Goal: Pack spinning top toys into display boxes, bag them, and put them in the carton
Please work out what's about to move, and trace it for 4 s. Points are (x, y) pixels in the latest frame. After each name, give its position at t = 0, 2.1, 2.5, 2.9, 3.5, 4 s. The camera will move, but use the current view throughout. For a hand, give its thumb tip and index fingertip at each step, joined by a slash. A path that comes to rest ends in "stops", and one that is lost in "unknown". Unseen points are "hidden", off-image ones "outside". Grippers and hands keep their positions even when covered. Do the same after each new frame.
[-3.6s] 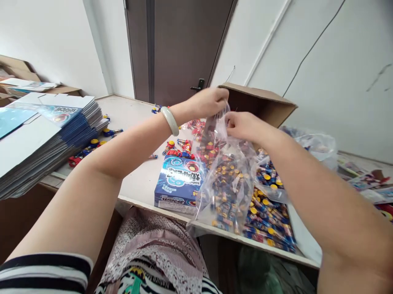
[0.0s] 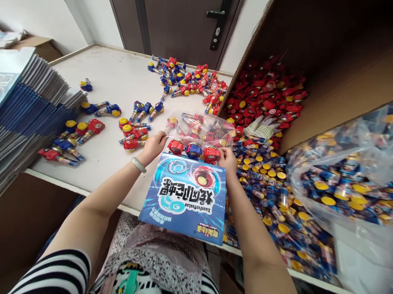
clear plastic bag: (198, 132) (195, 168) (185, 183) (184, 185) (180, 195) (187, 186)
left hand: (167, 137)/(166, 140) (149, 190)/(149, 191) (135, 212)/(136, 213) (142, 213)/(139, 200) (138, 234)/(137, 234) (111, 226)/(113, 230)
right hand: (219, 149)/(217, 151) (211, 224)/(211, 217) (212, 238)/(207, 234) (196, 232)/(204, 224) (196, 256)/(188, 248) (220, 261)/(216, 251)

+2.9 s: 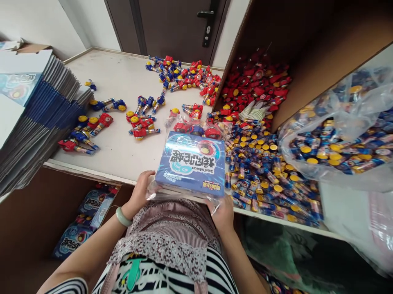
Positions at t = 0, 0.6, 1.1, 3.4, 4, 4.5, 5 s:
clear plastic bag: (192, 167) (189, 176) (195, 165) (184, 173) (189, 180) (188, 174) (188, 171)
left hand: (159, 187)/(155, 177) (159, 202)/(157, 204) (138, 192)/(139, 196) (121, 197)/(121, 196) (96, 221)/(104, 216) (128, 212)/(136, 199) (130, 206)/(135, 193)
right hand: (207, 200)/(213, 193) (210, 216)/(202, 211) (231, 211)/(226, 208) unknown

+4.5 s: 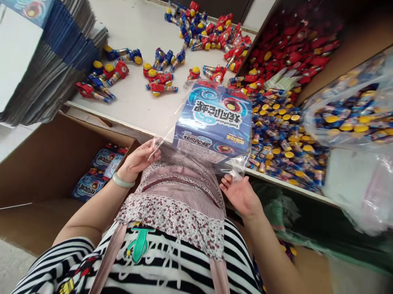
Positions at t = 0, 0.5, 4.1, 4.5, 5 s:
clear plastic bag: (209, 131) (209, 128) (3, 99) (44, 187) (94, 192)
filled blue display box: (215, 121) (215, 121) outside (45, 193) (93, 194)
left hand: (155, 149)/(160, 142) (155, 147)/(158, 139) outside/(22, 109) (30, 183)/(40, 180) (91, 186)/(90, 189)
right hand: (247, 172)/(229, 173) (254, 175)/(243, 180) (122, 146)/(112, 125) (89, 169)/(94, 158) (151, 135)/(155, 134)

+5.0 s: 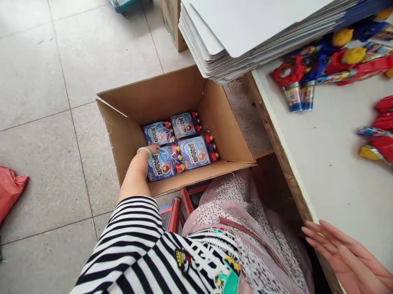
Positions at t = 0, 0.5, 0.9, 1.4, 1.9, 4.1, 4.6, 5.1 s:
blue and white folding display box: (258, 18) (258, 18) (258, 18) outside hidden hidden hidden outside
left hand: (166, 154)/(162, 153) (193, 157)/(189, 152) (212, 197)/(208, 184) outside unknown
right hand: (330, 240)/(317, 225) (277, 219)/(266, 207) (321, 247)/(300, 231) (360, 271)/outside outside unknown

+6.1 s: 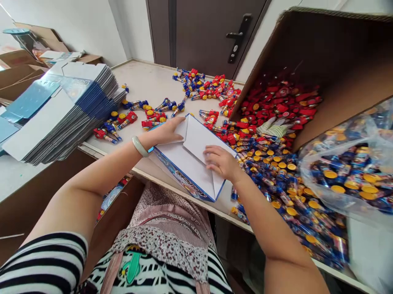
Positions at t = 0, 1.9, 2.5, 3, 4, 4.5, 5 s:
blue and white folding display box: (193, 157) (213, 144) (206, 150) (204, 144) (200, 142) (195, 151) (196, 161)
left hand: (181, 138)/(185, 119) (180, 166)/(183, 157) unknown
right hand: (206, 156)/(205, 153) (237, 183)/(228, 179) (240, 167)/(226, 158) (232, 160)/(229, 150) (215, 135)/(226, 122) (217, 138)/(219, 141) unknown

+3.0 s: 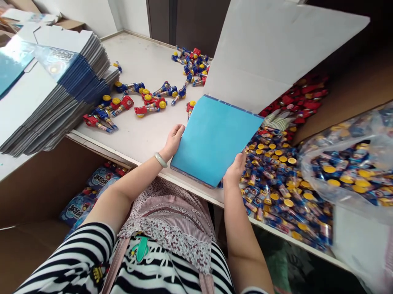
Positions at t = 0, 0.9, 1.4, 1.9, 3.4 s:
blue and white folding display box: (215, 139) (210, 136) (202, 145) (201, 155) (215, 156)
left hand: (186, 126)/(184, 132) (186, 135)/(186, 129) (181, 139)/(185, 129) (186, 149)/(189, 147) (153, 118)/(152, 112)
right hand: (240, 156)/(236, 144) (223, 128)/(235, 114) (224, 131)/(225, 135) unknown

